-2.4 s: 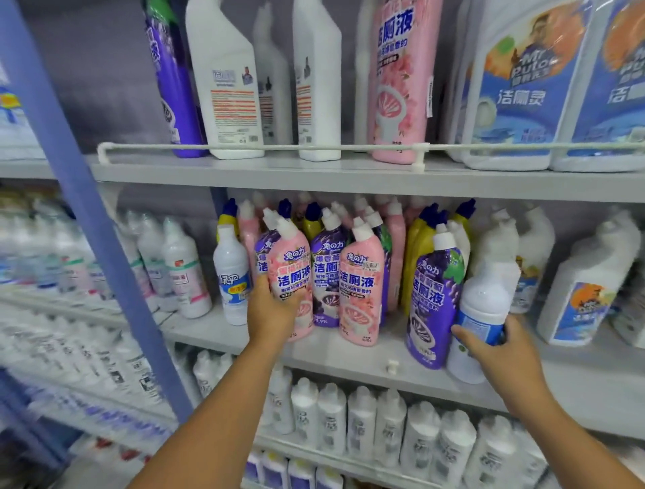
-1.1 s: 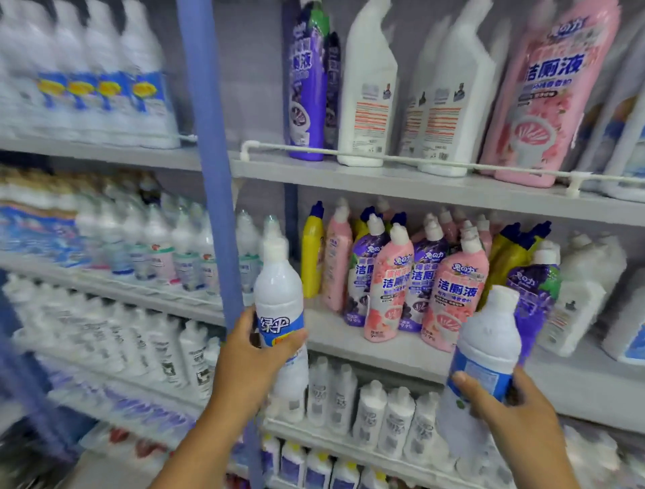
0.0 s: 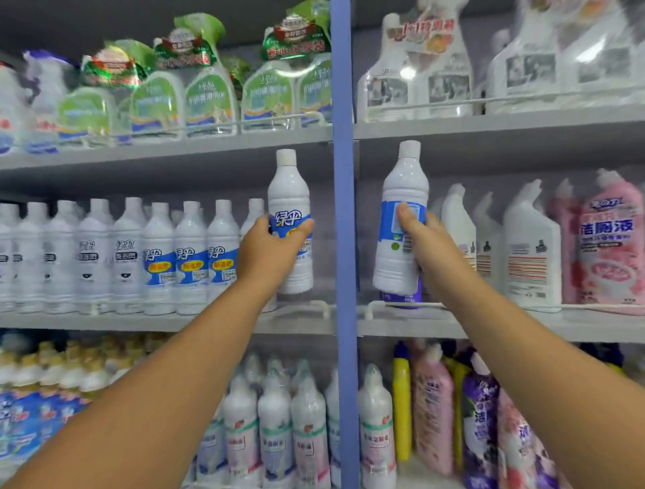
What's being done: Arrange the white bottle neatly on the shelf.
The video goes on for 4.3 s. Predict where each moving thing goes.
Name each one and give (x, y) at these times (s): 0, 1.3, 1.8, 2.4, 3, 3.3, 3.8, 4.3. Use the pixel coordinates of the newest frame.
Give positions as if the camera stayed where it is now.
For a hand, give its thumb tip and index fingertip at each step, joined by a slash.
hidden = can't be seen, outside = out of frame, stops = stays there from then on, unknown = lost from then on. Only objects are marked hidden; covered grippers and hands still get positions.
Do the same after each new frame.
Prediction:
white round bottle with blue label: (290, 224) (294, 266) (294, 266) (294, 266) (288, 259) stops
white round bottle with blue label: (401, 222) (368, 255) (360, 256) (325, 256) (325, 256) (323, 256) (331, 260) (332, 262)
left hand: (310, 219)/(291, 227) (359, 195)/(364, 206) (352, 199)/(354, 204) (318, 188)/(321, 183) (297, 198)/(293, 204) (296, 201)/(286, 207) (295, 202)/(290, 204) (293, 201)/(291, 206)
right hand: (397, 207)/(394, 214) (399, 253)/(404, 241) (393, 267)/(396, 258) (332, 200)/(326, 200) (308, 182)/(312, 189) (304, 192)/(307, 192) (319, 200)/(326, 201) (312, 212)/(334, 207)

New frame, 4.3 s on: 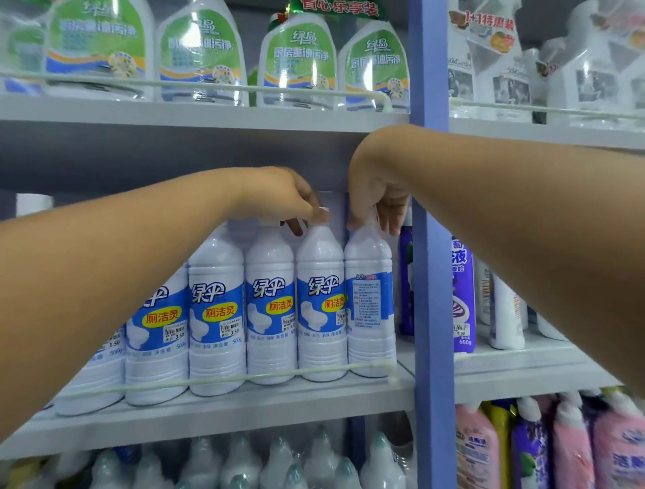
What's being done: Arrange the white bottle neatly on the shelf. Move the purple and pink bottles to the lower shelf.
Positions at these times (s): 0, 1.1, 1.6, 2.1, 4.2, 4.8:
white round bottle with blue label: (370, 297) hidden (370, 295) (371, 296) (374, 292) (356, 297)
left hand: (331, 214)/(320, 221) (331, 216)/(320, 220) (329, 214)/(320, 218) (333, 215)/(322, 216) (251, 234)/(253, 230) (262, 321)/(220, 283)

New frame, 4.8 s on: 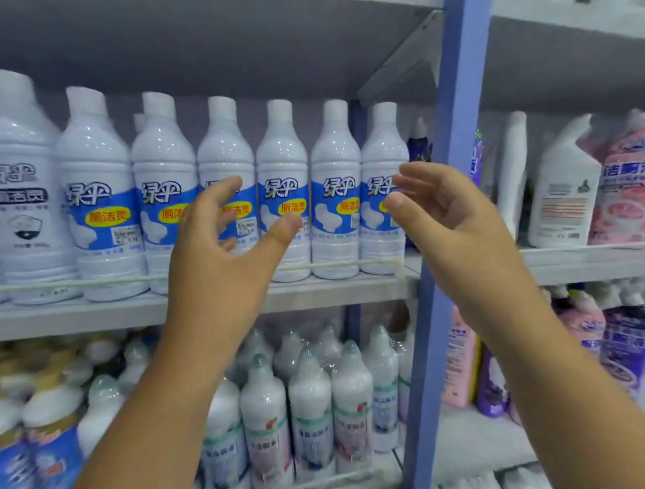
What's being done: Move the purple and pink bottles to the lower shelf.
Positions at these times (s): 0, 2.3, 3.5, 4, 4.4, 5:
white angled-neck cleaner bottle: hidden (634, 320) outside outside outside outside
left hand: (289, 210)/(241, 177) outside outside outside outside outside
right hand: (389, 198)/(395, 173) outside outside outside outside outside

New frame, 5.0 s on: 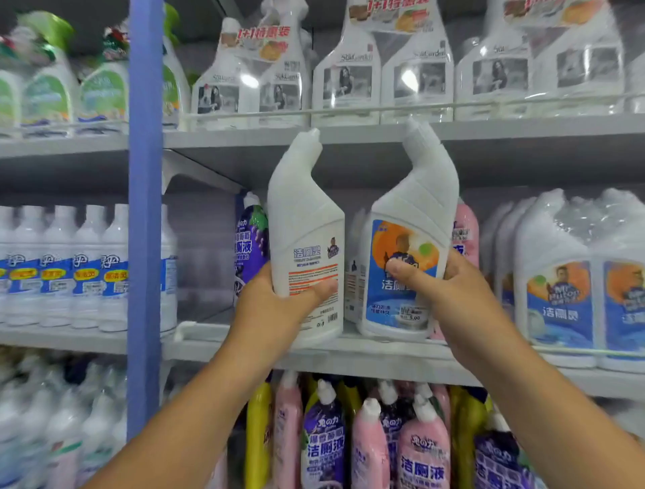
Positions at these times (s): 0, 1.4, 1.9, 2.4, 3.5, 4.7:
purple cleaner bottle: (251, 247) (257, 262) (242, 219) (238, 430) (267, 446) (267, 429)
pink cleaner bottle: (465, 242) (453, 267) (463, 233) (415, 367) (315, 445) (306, 427)
white angled-neck cleaner bottle: (305, 242) (330, 266) stops
white angled-neck cleaner bottle: (408, 237) (378, 267) stops
left hand: (334, 285)/(318, 265) (267, 271)/(262, 273) (259, 255)/(236, 235) (257, 467)/(233, 445) outside/(245, 476) (267, 229)/(255, 231)
right hand: (391, 263)/(395, 247) (428, 275)/(439, 267) (430, 262)/(451, 238) (362, 424)/(382, 382) (299, 480)/(332, 459) (412, 235)/(428, 235)

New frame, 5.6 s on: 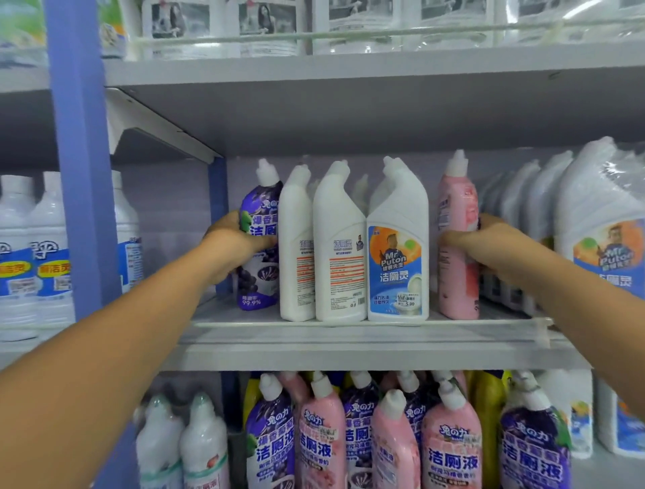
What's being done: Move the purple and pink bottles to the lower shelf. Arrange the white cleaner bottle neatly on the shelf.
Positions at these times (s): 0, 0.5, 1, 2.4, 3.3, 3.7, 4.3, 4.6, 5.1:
purple cleaner bottle: (259, 240) (231, 175) (274, 474) outside (332, 451) (371, 403) stops
pink cleaner bottle: (459, 240) (527, 163) (386, 466) (303, 416) (301, 412) stops
white angled-neck cleaner bottle: (398, 245) (398, 245) (398, 245) (398, 245) (398, 245) (398, 245) (404, 246) (467, 245) (480, 241)
white angled-neck cleaner bottle: (296, 247) (296, 247) (296, 247) (296, 247) (296, 247) (296, 247) (298, 247) (259, 245) (262, 235)
left hand: (278, 237)/(261, 224) (254, 181)/(231, 159) outside/(273, 460) outside unknown
right hand: (439, 238)/(445, 234) (495, 178)/(516, 147) outside/(375, 434) outside/(318, 488) unknown

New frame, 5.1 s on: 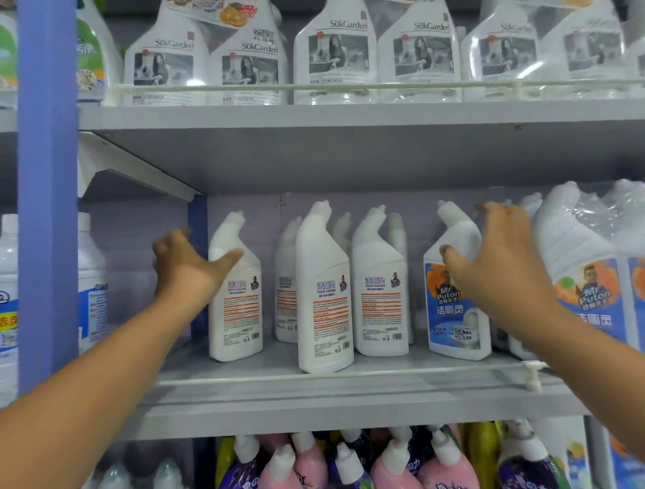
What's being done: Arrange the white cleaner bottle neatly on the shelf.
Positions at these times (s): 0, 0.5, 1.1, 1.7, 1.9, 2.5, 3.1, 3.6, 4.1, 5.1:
white angled-neck cleaner bottle: (324, 292) (288, 294) (209, 297) (201, 266) stops
white angled-neck cleaner bottle: (380, 287) (380, 286) (423, 289) stops
white angled-neck cleaner bottle: (286, 282) (286, 282) (286, 282) (286, 282) (286, 282) (297, 285) (304, 283) (310, 284) (302, 281) (303, 281)
white angled-neck cleaner bottle: (342, 237) (342, 237) (342, 237) (342, 237) (342, 237) (343, 287) (344, 283) stops
left hand: (239, 255)/(200, 239) (303, 269)/(281, 250) (225, 274)/(200, 253) (303, 224)/(282, 215) (312, 224)/(283, 218) (308, 249)/(291, 252) (309, 243)/(300, 248) (332, 251)/(314, 247) (309, 263)/(298, 245) (298, 256)/(299, 253)
right hand: (446, 248)/(476, 211) (359, 263)/(373, 238) (399, 252)/(423, 259) (371, 221)/(384, 213) (339, 223)/(355, 215) (326, 236)/(336, 224) (343, 236)/(345, 223) (344, 242)/(360, 222) (337, 242)/(355, 231) (329, 274)/(360, 250)

